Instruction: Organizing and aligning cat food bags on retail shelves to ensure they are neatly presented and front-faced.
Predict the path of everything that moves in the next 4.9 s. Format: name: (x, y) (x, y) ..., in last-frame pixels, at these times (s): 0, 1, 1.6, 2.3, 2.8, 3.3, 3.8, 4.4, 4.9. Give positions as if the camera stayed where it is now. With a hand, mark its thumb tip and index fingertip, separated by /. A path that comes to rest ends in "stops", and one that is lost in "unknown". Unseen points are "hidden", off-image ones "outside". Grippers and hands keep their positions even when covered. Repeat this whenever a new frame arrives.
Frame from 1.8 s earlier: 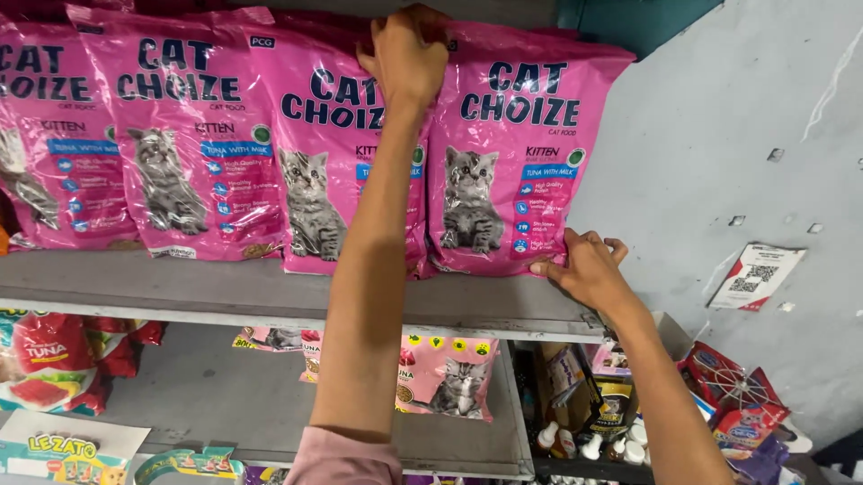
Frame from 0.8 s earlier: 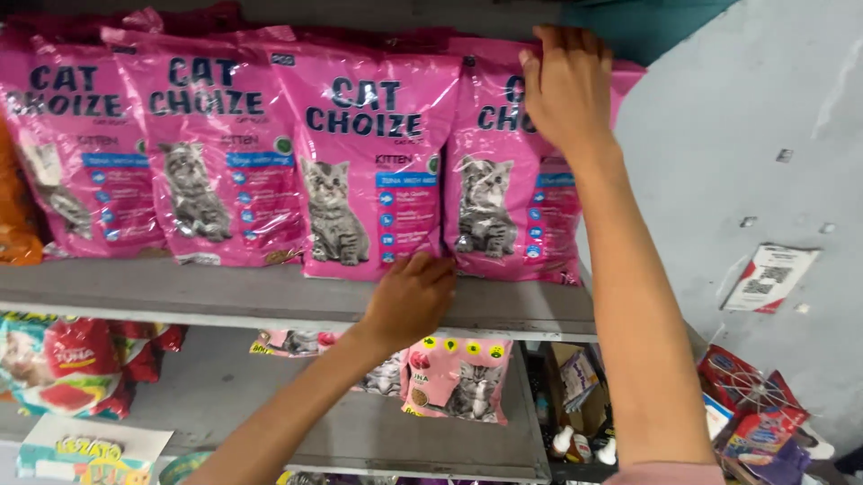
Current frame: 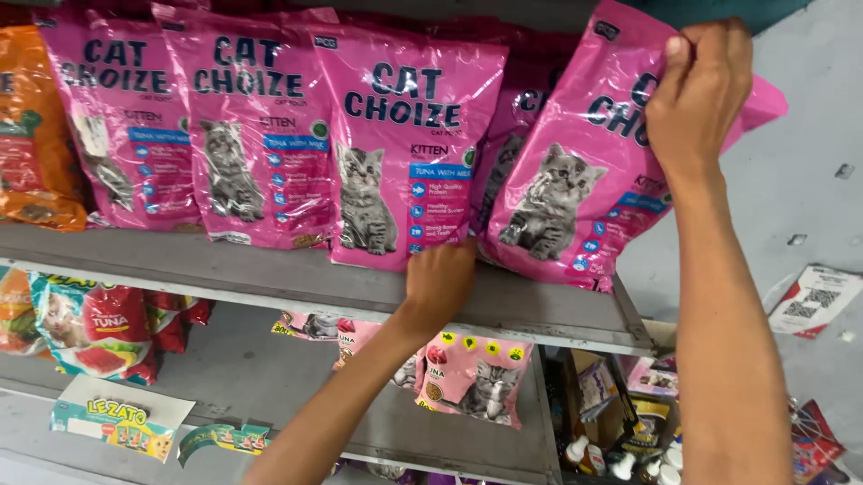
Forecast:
pink Cat Choize kitten food bag: (600, 155) (597, 152) (577, 156) (567, 157) (553, 155) (566, 157) (558, 156) (587, 159) (584, 159)
pink Cat Choize kitten food bag: (512, 135) (512, 135) (512, 135) (512, 135) (512, 135) (512, 135) (512, 135) (512, 135) (627, 140)
left hand: (458, 259)/(464, 256) (465, 261)/(471, 249) (495, 260)/(503, 254) (665, 174)/(656, 157) (647, 98)/(638, 100) (657, 169)/(674, 108) (577, 275)/(594, 190) (597, 280)/(603, 193) (589, 288)/(597, 194)
right hand: (681, 35)/(682, 49) (648, 27)/(649, 33) (642, 100)/(657, 63) (608, 295)/(609, 286) (612, 283)/(622, 291) (586, 256)/(611, 264) (586, 270)/(597, 243) (658, 211)/(650, 204) (648, 97)/(642, 94)

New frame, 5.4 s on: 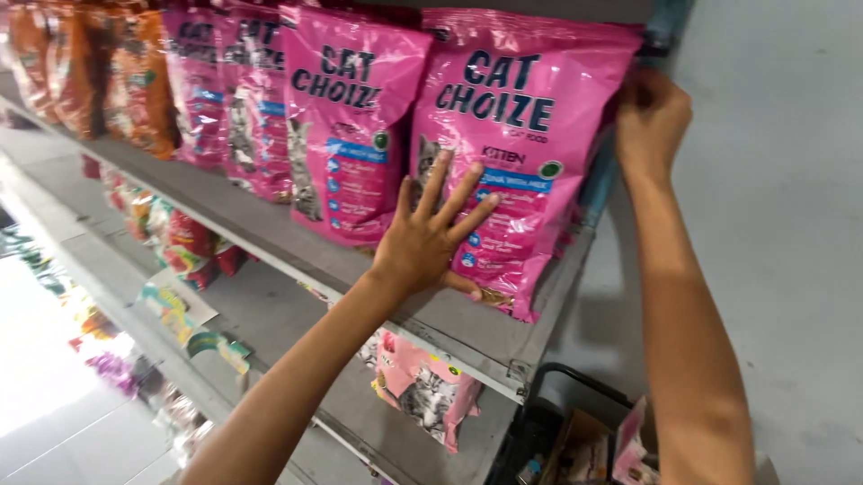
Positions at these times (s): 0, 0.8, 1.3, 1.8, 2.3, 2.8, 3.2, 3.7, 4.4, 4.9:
pink Cat Choize kitten food bag: (600, 148) (604, 138) (597, 143) (590, 147) (594, 150) (600, 143) (599, 146) (594, 142) (612, 132) hidden
left hand: (483, 305)/(499, 195) (483, 306)/(500, 195) (487, 303)/(500, 193) (489, 302)/(501, 194) (495, 298)/(499, 192) (496, 296)/(497, 192) (496, 296)/(495, 191) (502, 294)/(499, 193) (488, 302)/(495, 196) (492, 306)/(495, 203)
right hand: (630, 93)/(617, 85) (540, 214)/(552, 181) (534, 275)/(539, 254) (560, 249)/(563, 241) (576, 207)/(581, 187) (579, 125)/(584, 118) (591, 117)/(587, 129) (572, 242)/(573, 235) (606, 128)/(596, 122) (640, 120)/(642, 108)

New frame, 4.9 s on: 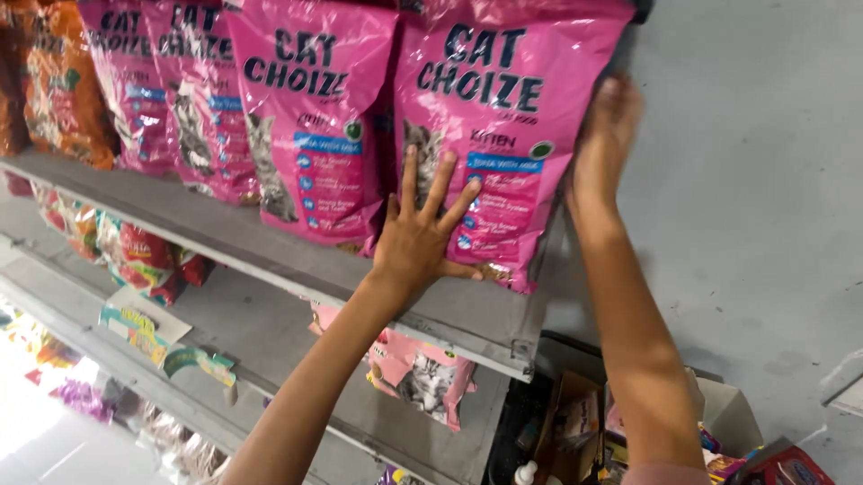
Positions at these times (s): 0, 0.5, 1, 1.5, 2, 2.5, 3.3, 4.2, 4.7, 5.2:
pink Cat Choize kitten food bag: (135, 81) (135, 81) (135, 81) (135, 81) (135, 81) (135, 81) (135, 81) (132, 83) (183, 88) (201, 92)
left hand: (482, 281)/(477, 180) (462, 280)/(444, 185) (295, 234)/(217, 159) (305, 245)/(270, 146) (310, 241)/(265, 145) (289, 249)/(249, 157) (100, 236)/(76, 175) (16, 136)/(13, 122) (108, 15)/outside (182, 10)/(192, 16)
right hand: (612, 86)/(611, 73) (442, 209)/(451, 141) (348, 224)/(320, 149) (380, 245)/(391, 149) (245, 182)/(251, 107) (234, 173)/(249, 101) (167, 188)/(181, 133) (141, 174)/(156, 161) (160, 171)/(173, 166) (156, 170)/(168, 168)

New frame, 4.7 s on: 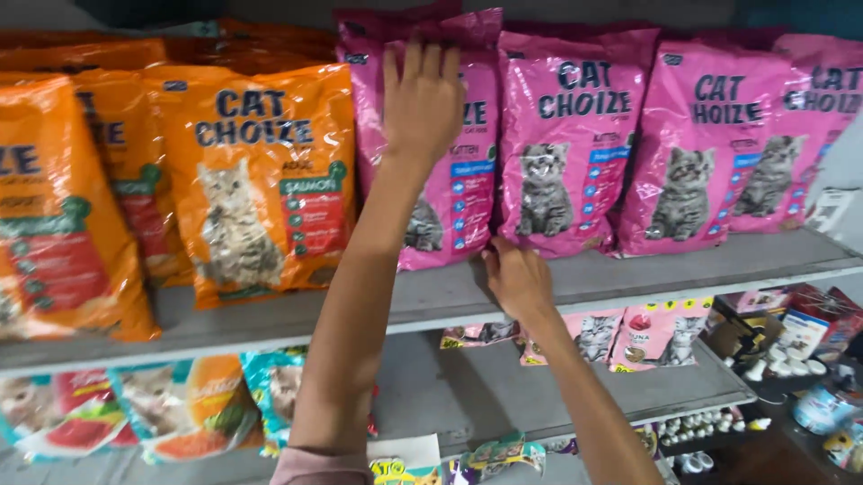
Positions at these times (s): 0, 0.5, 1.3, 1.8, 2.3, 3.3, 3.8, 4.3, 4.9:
pink Cat Choize kitten food bag: (431, 155) (421, 156) (431, 165) (417, 166) (445, 149) (440, 143) (446, 145) (433, 143) (441, 143)
left hand: (462, 78)/(452, 48) (487, 61)/(479, 67) (628, 144)/(636, 146) (452, 58)/(452, 68) (482, 48)/(503, 23) (378, 68)/(342, 32) (358, 60)/(381, 11) (378, 266)/(369, 266) (365, 282)/(364, 282)
right hand: (490, 254)/(492, 245) (490, 255)/(494, 248) (496, 256)/(494, 248) (489, 250)/(489, 241) (479, 260)/(487, 259) (423, 257)/(435, 248) (405, 254)/(431, 242) (391, 109)/(408, 115) (445, 23)/(452, 35)

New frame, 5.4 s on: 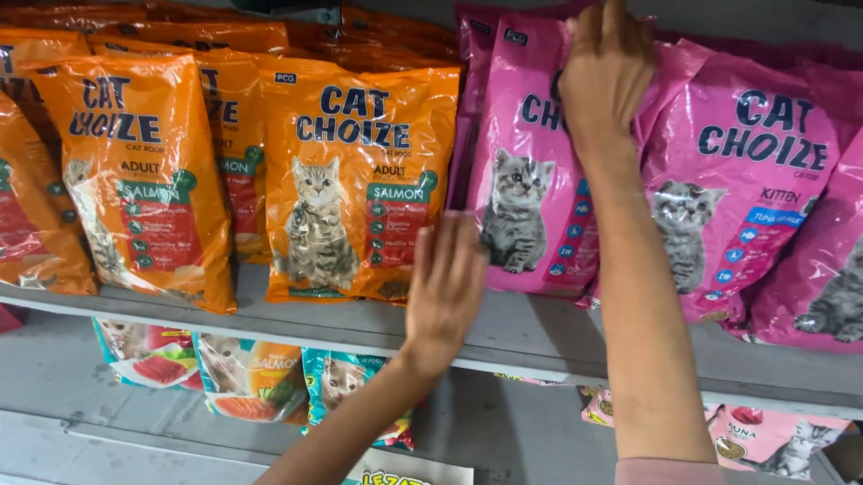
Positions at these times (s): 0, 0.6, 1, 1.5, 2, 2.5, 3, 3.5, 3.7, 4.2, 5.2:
orange Cat Choize salmon food bag: (357, 182) (357, 182) (357, 182) (357, 182) (357, 182) (357, 182) (350, 191) (373, 169) (383, 166) (368, 161) (353, 168)
left hand: (459, 267)/(477, 246) (558, 292)/(574, 226) (563, 296)/(595, 213) (574, 295)/(594, 214) (588, 302)/(565, 219) (426, 295)/(394, 225) (336, 286)/(307, 222) (320, 269)/(286, 216) (331, 259)/(298, 209) (351, 274)/(337, 182) (357, 274)/(329, 195)
right hand: (585, 18)/(590, 30) (574, 131)/(603, 73) (606, 276)/(634, 203) (603, 303)/(636, 212) (813, 275)/outside (741, 297)/(845, 254) (353, 292)/(410, 239) (342, 283)/(403, 247) (345, 278)/(415, 234) (372, 282)/(334, 187) (351, 292)/(343, 197)

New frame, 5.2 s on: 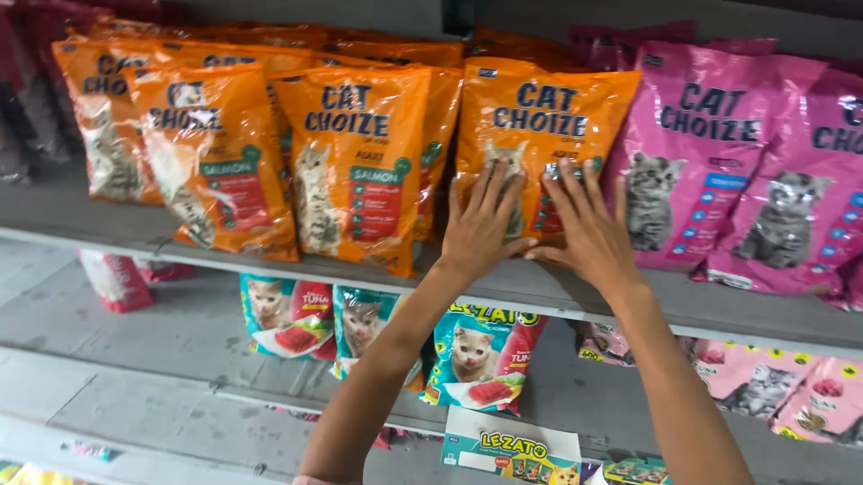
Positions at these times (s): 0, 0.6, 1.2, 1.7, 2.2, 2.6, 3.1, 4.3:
orange Cat Choize salmon food bag: (357, 168) (357, 168) (363, 151) (369, 151) (363, 155) (395, 150) (427, 338) (480, 457)
left hand: (533, 244)/(524, 176) (332, 266)/(302, 180) (349, 257)/(326, 188) (361, 244)/(335, 183) (271, 244)/(248, 199) (260, 243)/(239, 219) (384, 403)/(384, 367) outside/(412, 458)
right hand: (532, 258)/(544, 177) (369, 280)/(385, 213) (344, 256)/(330, 205) (350, 249)/(332, 197) (353, 129)/(401, 122) (435, 121)/(448, 111) (538, 326)/(573, 317) outside/(512, 478)

